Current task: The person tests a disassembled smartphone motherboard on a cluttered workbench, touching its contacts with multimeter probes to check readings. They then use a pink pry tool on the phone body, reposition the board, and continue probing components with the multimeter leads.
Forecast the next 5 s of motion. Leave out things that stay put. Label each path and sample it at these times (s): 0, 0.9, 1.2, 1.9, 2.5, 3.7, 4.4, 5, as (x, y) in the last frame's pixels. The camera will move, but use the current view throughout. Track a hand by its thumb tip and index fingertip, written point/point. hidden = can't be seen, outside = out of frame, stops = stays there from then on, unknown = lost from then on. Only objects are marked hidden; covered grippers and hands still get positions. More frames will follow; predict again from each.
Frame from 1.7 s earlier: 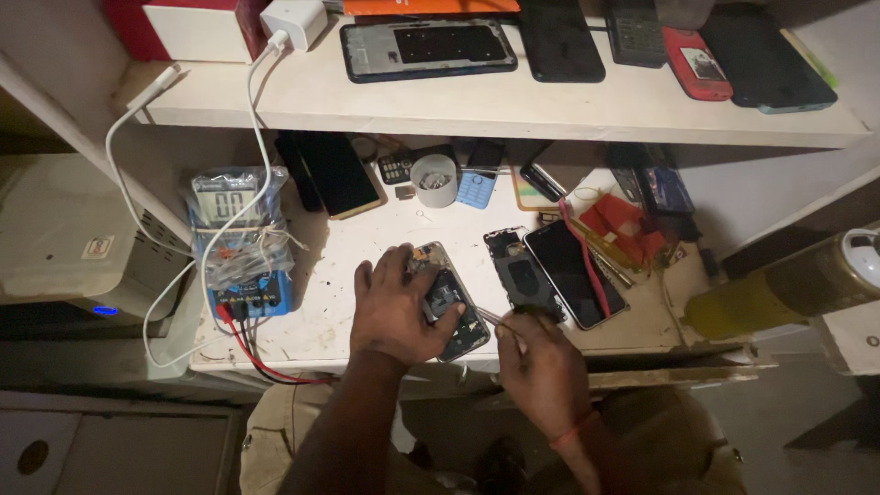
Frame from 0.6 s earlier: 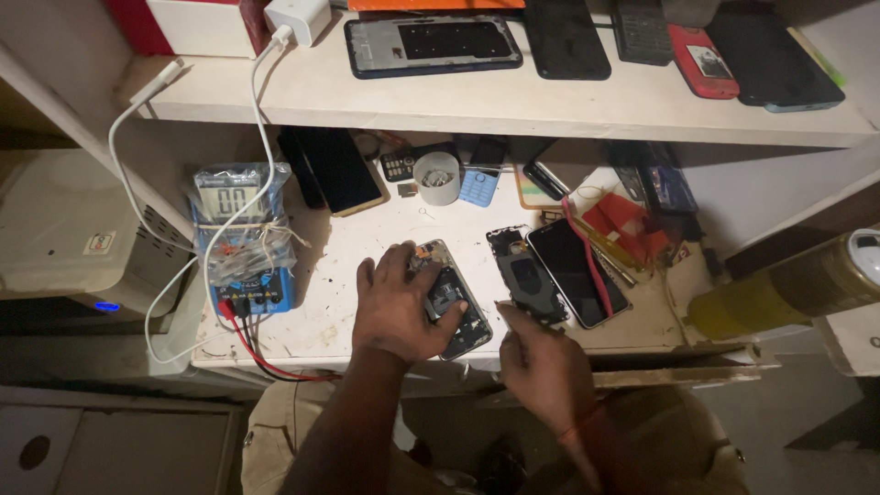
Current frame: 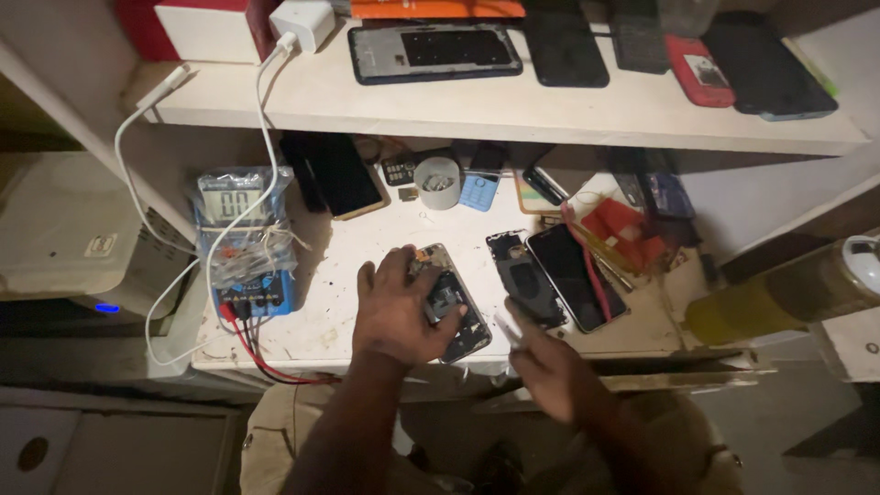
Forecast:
metal tweezers: (507, 329) (471, 314) (457, 321) (470, 317) (466, 328) (498, 329) (476, 310) (449, 269)
left hand: (457, 315)/(430, 268) (448, 314)/(438, 285) (446, 318)/(437, 290) (449, 320)/(436, 295) (450, 320)/(436, 300) (411, 286)/(387, 246) (415, 282)/(397, 250) (415, 282)/(395, 248)
right hand: (517, 352)/(506, 307) (488, 323)/(470, 329) (463, 338)/(456, 339) (479, 336)/(479, 329) (467, 340)/(468, 324) (502, 335)/(499, 325) (488, 313)/(485, 317) (459, 271)/(461, 276)

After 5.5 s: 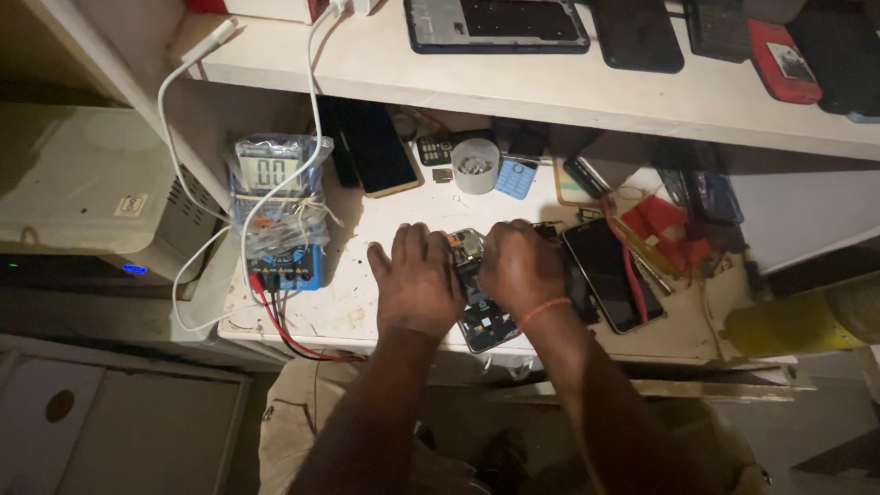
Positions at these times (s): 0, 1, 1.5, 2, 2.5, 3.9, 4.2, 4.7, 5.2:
metal tweezers: (502, 278) (531, 322) (542, 340) stops
right hand: (489, 245)/(492, 247) (538, 337)/(538, 321) (545, 352)/(543, 338) (542, 357)/(542, 344) (544, 359)/(542, 344) (540, 364)/(535, 349) (548, 349)/(543, 339) (541, 355)/(540, 342) (539, 355)/(539, 354)

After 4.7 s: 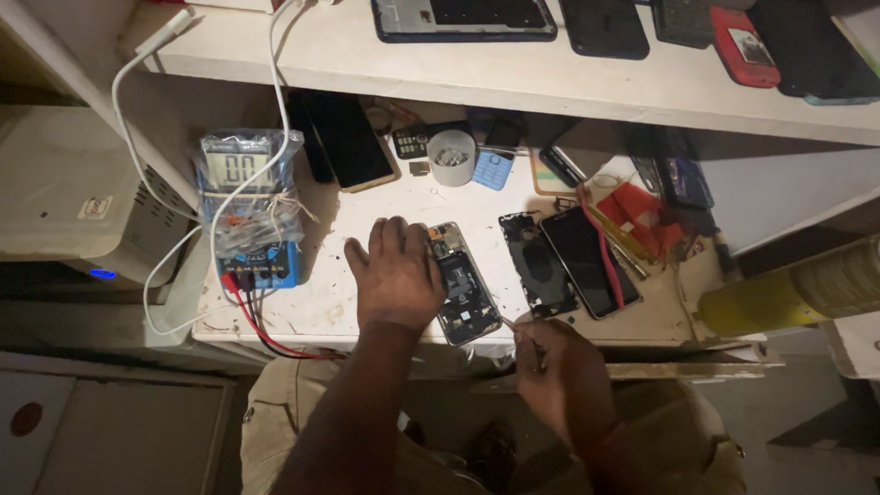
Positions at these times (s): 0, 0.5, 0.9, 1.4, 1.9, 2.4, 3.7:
metal tweezers: (514, 327) (513, 325) (512, 326) (509, 325) (505, 317) (497, 306) (493, 287)
right hand: (520, 343)/(518, 330) (517, 343)/(517, 342) (518, 345)/(517, 330) (518, 340)/(516, 333) (513, 330)/(511, 325) (507, 315)/(504, 312) (506, 294)/(499, 295)

